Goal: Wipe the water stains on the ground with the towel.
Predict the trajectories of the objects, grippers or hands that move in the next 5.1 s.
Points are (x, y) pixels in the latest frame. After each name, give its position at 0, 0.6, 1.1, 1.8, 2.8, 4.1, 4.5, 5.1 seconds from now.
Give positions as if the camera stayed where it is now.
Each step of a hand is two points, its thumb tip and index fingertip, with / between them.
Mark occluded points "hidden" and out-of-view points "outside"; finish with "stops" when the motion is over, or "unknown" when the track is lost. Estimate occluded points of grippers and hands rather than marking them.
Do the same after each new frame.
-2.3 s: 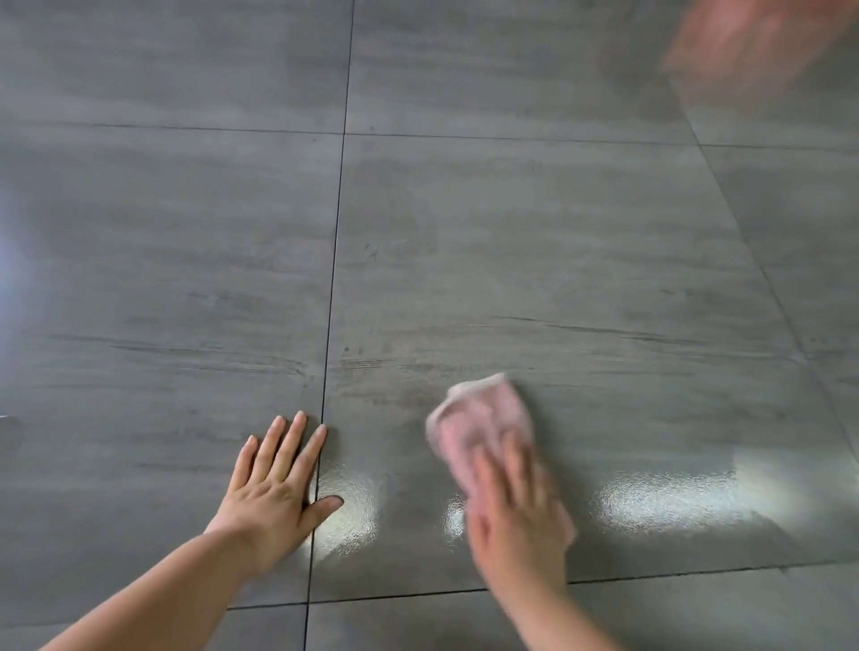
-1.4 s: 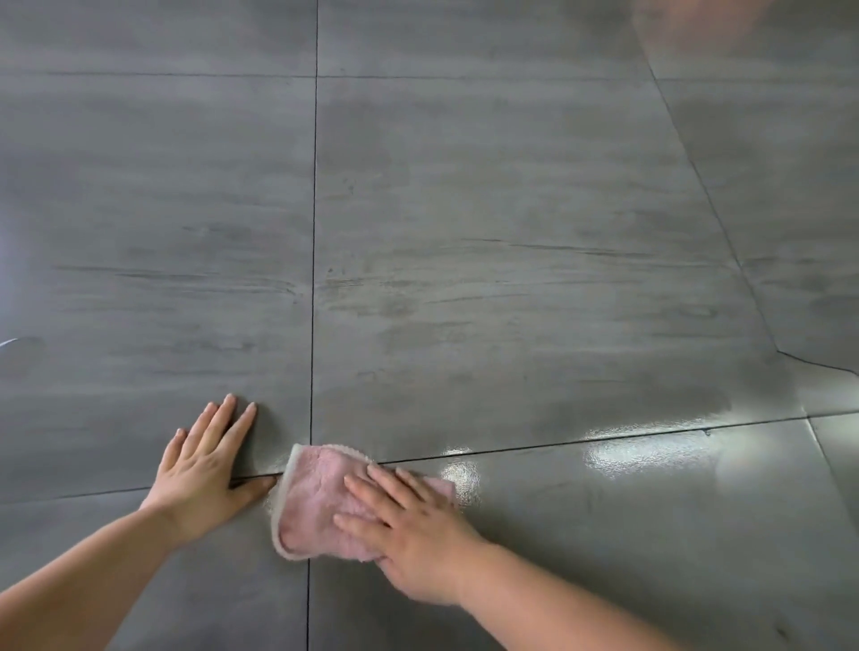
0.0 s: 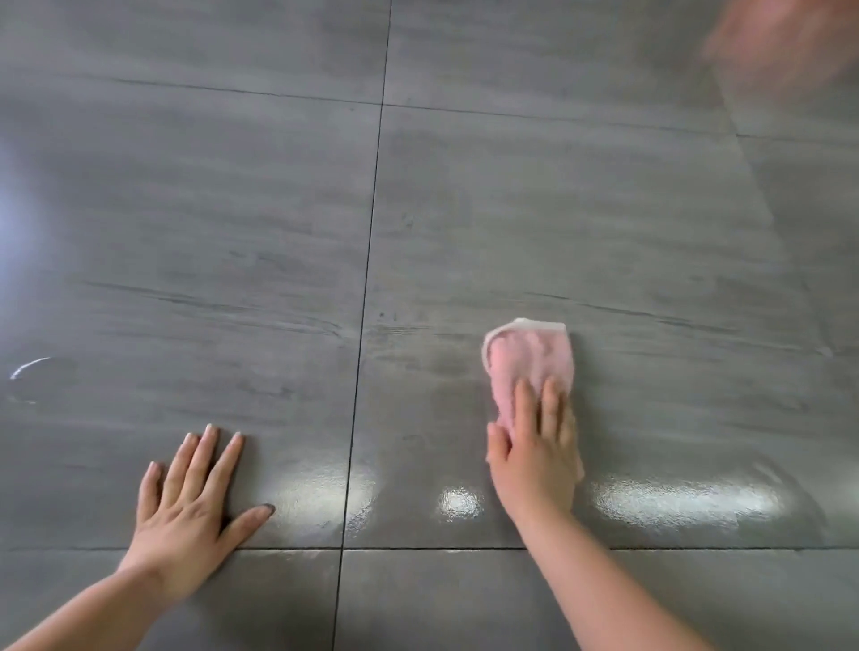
pink towel: (529, 376) (573, 295) (467, 339) (442, 478) (837, 611) (626, 378) hidden hidden
left hand: (275, 482)/(249, 453) (258, 485)/(240, 459) (251, 515)/(208, 420) (259, 524)/(230, 439) (379, 640)/(350, 466) (82, 505)/(87, 331) unknown
right hand: (489, 426)/(513, 392) (537, 319)/(574, 289) (468, 396)/(478, 362) (475, 554)/(460, 486) (764, 621)/(809, 613) (699, 447)/(658, 378) unknown

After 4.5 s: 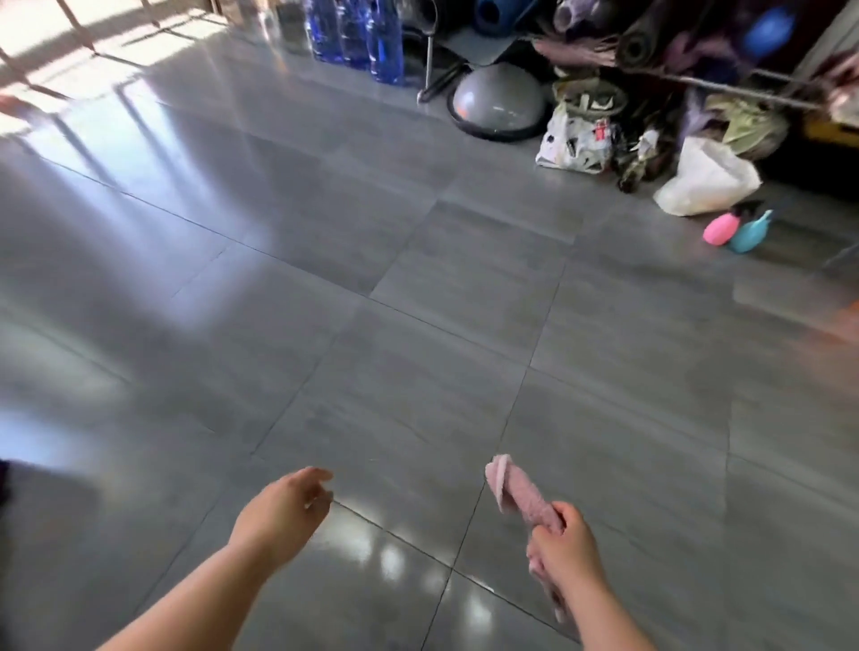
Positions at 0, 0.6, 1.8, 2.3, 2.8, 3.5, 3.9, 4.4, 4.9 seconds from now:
pink towel: (534, 513) (447, 462) (349, 440) (323, 478) (401, 398) (404, 392) (336, 449) (342, 437) (409, 390)
left hand: (329, 484)/(335, 465) (268, 494)/(270, 480) (313, 490)/(280, 480) (309, 492)/(280, 483) (308, 499)/(278, 482) stops
right hand: (548, 541)/(538, 524) (463, 474)/(450, 466) (364, 450)/(360, 436) (339, 482)/(331, 473) (398, 420)/(408, 410) (404, 413)/(410, 400) (358, 453)/(351, 444) (357, 459)/(354, 445) (406, 405)/(420, 398)

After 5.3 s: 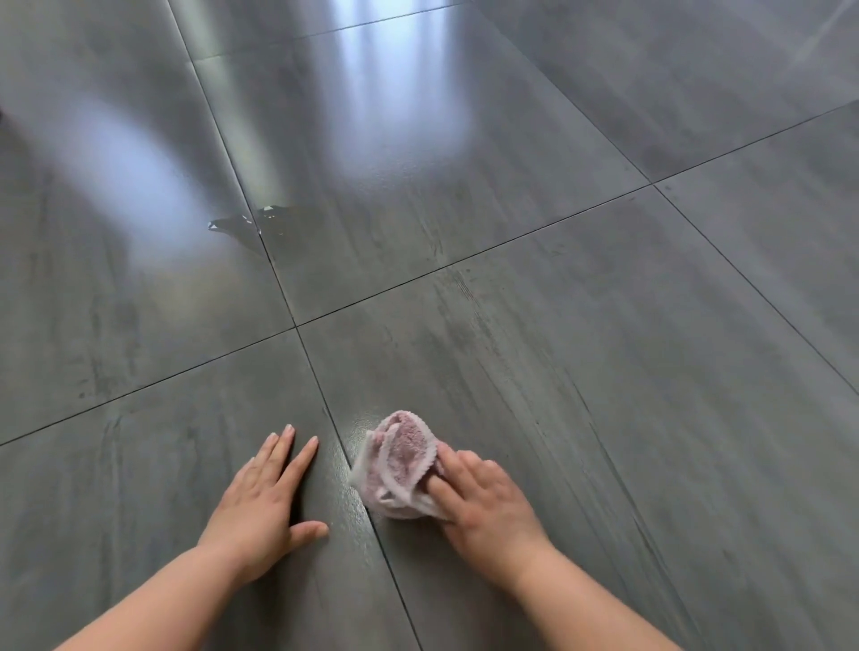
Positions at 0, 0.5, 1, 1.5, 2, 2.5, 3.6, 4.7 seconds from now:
pink towel: (400, 467) (576, 420) (475, 340) (557, 338) hidden (333, 138) (317, 184) (331, 178)
left hand: (335, 504)/(300, 416) (335, 504)/(304, 416) (307, 523)/(245, 423) (142, 401)/(179, 380) unknown
right hand: (443, 518)/(431, 477) (559, 492)/(571, 473) (488, 397)/(494, 380) (563, 357)/(538, 329) unknown

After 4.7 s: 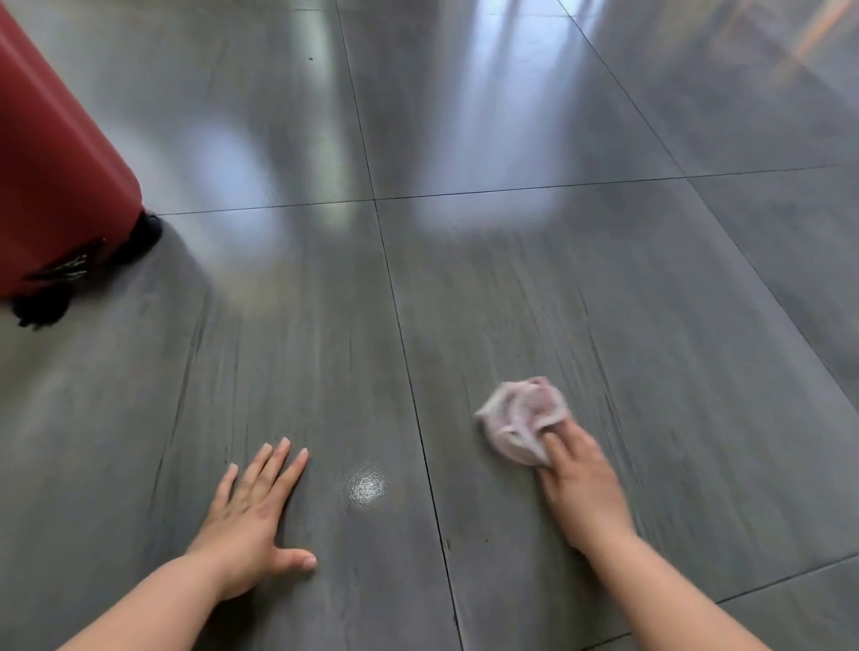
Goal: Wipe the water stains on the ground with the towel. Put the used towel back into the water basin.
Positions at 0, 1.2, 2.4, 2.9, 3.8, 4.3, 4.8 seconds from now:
pink towel: (525, 420) (391, 493) (477, 455) (338, 199) hidden hidden outside
left hand: (332, 554)/(259, 442) (307, 560)/(260, 435) (364, 490)/(367, 492) (344, 185)/(363, 152) unknown
right hand: (540, 471)/(538, 449) (445, 528)/(426, 487) (493, 486)/(476, 430) (329, 433)/(397, 54) unknown

